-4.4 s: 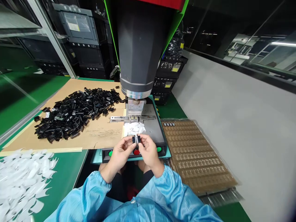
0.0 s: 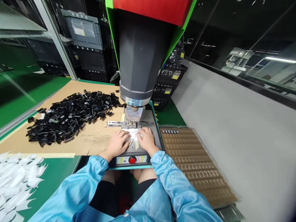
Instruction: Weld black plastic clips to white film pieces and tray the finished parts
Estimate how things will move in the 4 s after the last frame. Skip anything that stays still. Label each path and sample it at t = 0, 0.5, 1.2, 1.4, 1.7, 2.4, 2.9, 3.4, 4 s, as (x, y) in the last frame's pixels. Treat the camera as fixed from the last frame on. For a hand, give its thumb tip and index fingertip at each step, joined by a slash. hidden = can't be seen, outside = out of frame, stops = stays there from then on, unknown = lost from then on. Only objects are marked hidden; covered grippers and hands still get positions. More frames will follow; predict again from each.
white film piece: hidden hidden (145, 132) (147, 131) (152, 132) (146, 134) (141, 127) (134, 123) (134, 124)
white film piece: hidden hidden hidden hidden hidden (138, 138) (121, 125) (129, 123) (129, 123)
left hand: (130, 141)/(131, 137) (127, 140)/(127, 138) (128, 140)/(127, 139) (127, 140)/(127, 137) (137, 141)/(139, 137) (139, 143)/(139, 143) (121, 126)/(122, 126) (131, 126)/(132, 125) (127, 143)/(122, 129)
right hand: (138, 135)/(137, 134) (134, 136)/(134, 135) (145, 132)/(144, 134) (149, 132)/(149, 134) (152, 133)/(154, 135) (145, 136)/(145, 135) (142, 129)/(140, 128) (134, 126)/(133, 123) (137, 136)/(142, 127)

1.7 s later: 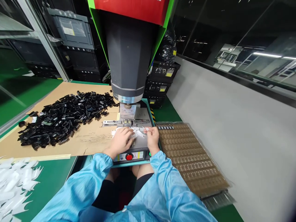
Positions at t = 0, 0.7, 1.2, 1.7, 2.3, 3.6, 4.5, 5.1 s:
white film piece: (147, 129) (142, 131) (136, 124) (130, 121) (130, 122) hidden hidden hidden
white film piece: hidden (134, 135) (116, 124) (125, 121) (125, 121) hidden hidden hidden
left hand: (133, 138)/(135, 134) (134, 140)/(135, 139) (116, 125)/(118, 124) (126, 124)/(128, 123) (124, 141)/(118, 127) (85, 127)/(78, 124) (90, 140)/(87, 140) (89, 142)/(89, 135)
right hand: (148, 129)/(149, 131) (141, 133)/(141, 132) (137, 126)/(136, 125) (130, 124)/(128, 121) (133, 133)/(137, 124) (129, 132)/(133, 126) (96, 139)/(96, 136) (95, 138)/(100, 134)

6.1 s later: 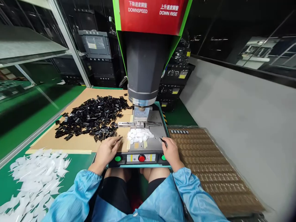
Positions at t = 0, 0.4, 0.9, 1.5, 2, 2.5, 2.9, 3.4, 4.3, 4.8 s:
black plastic clip: (120, 139) (137, 123) (138, 124) (138, 125) (138, 125) (138, 125) (138, 125) (139, 122) (137, 151) (135, 153)
black plastic clip: (163, 141) (143, 123) (142, 124) (142, 126) (142, 126) (142, 126) (142, 126) (144, 122) (141, 151) (139, 153)
left hand: (119, 141)/(121, 138) (138, 125)/(138, 123) (138, 129)/(138, 123) (117, 156)/(122, 145) (132, 146)/(128, 133) (140, 142)/(138, 131) (137, 129)/(134, 121) (142, 123)/(141, 121) (138, 155)/(138, 148) (138, 156)/(138, 149)
right hand: (163, 142)/(161, 138) (145, 126)/(142, 123) (144, 129)/(143, 122) (166, 156)/(163, 145) (149, 143)/(152, 131) (142, 139)/(145, 129) (146, 128)/(148, 121) (143, 123)/(144, 119) (141, 153)/(142, 145) (140, 154)/(142, 147)

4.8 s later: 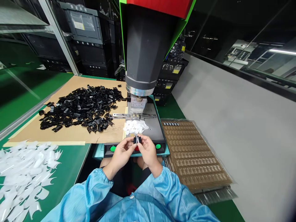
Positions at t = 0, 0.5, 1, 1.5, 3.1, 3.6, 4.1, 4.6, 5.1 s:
black plastic clip: (135, 140) (132, 140) (128, 146) (130, 149) (94, 142) hidden hidden hidden hidden
black plastic clip: (139, 139) (142, 139) (138, 140) (137, 144) (155, 127) (153, 124) (152, 121) stops
left hand: (136, 144)/(135, 138) (131, 140)/(132, 137) (136, 144)/(135, 140) (136, 147)/(138, 142) (108, 139)/(108, 136) unknown
right hand: (137, 142)/(139, 136) (142, 140)/(141, 134) (138, 142)/(139, 139) (138, 143)/(139, 143) (152, 128)/(152, 127) unknown

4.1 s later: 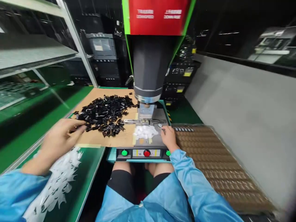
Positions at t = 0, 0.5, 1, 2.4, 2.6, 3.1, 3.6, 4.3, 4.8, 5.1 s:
white film piece: hidden hidden (147, 134) (142, 121) (143, 121) (142, 124) (142, 126) (143, 120) stops
white film piece: hidden (156, 132) (159, 131) (147, 121) stops
left hand: (98, 131)/(98, 128) (147, 140)/(149, 137) (147, 139)/(147, 140) (143, 125)/(145, 125) (142, 124)/(144, 125) (142, 126)/(143, 127) (141, 127)/(141, 128) (140, 124)/(144, 124) (144, 126)/(147, 122) (142, 128)/(143, 123)
right hand: (162, 131)/(160, 128) (158, 135)/(156, 135) (161, 133)/(160, 133) (147, 126)/(146, 120) (145, 126)/(144, 120) (145, 126)/(142, 124) (146, 127)/(144, 125) (154, 130)/(151, 128) stops

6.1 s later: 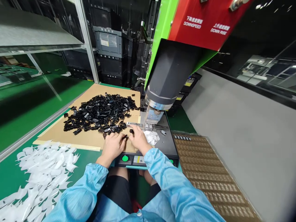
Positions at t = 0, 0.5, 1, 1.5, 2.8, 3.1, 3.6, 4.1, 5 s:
black plastic clip: (125, 137) (129, 139) (147, 127) (148, 127) (147, 129) (147, 129) (147, 129) (147, 126) (151, 150)
black plastic clip: (131, 131) (165, 144) (151, 128) (151, 128) (150, 129) (150, 129) (150, 129) (152, 127) (155, 150)
left hand: (125, 139)/(124, 137) (128, 142)/(129, 140) (148, 128)/(147, 127) (147, 131)/(147, 125) (123, 141)/(123, 137) (133, 137)/(131, 132) (143, 130)/(141, 124) (149, 128)/(148, 127) (152, 156)/(150, 149)
right hand: (133, 134)/(130, 127) (167, 147)/(166, 146) (153, 129)/(152, 126) (152, 132)/(152, 125) (160, 144)/(160, 138) (164, 137)/(164, 133) (161, 134)/(162, 129) (151, 128)/(152, 124) (154, 154)/(155, 148)

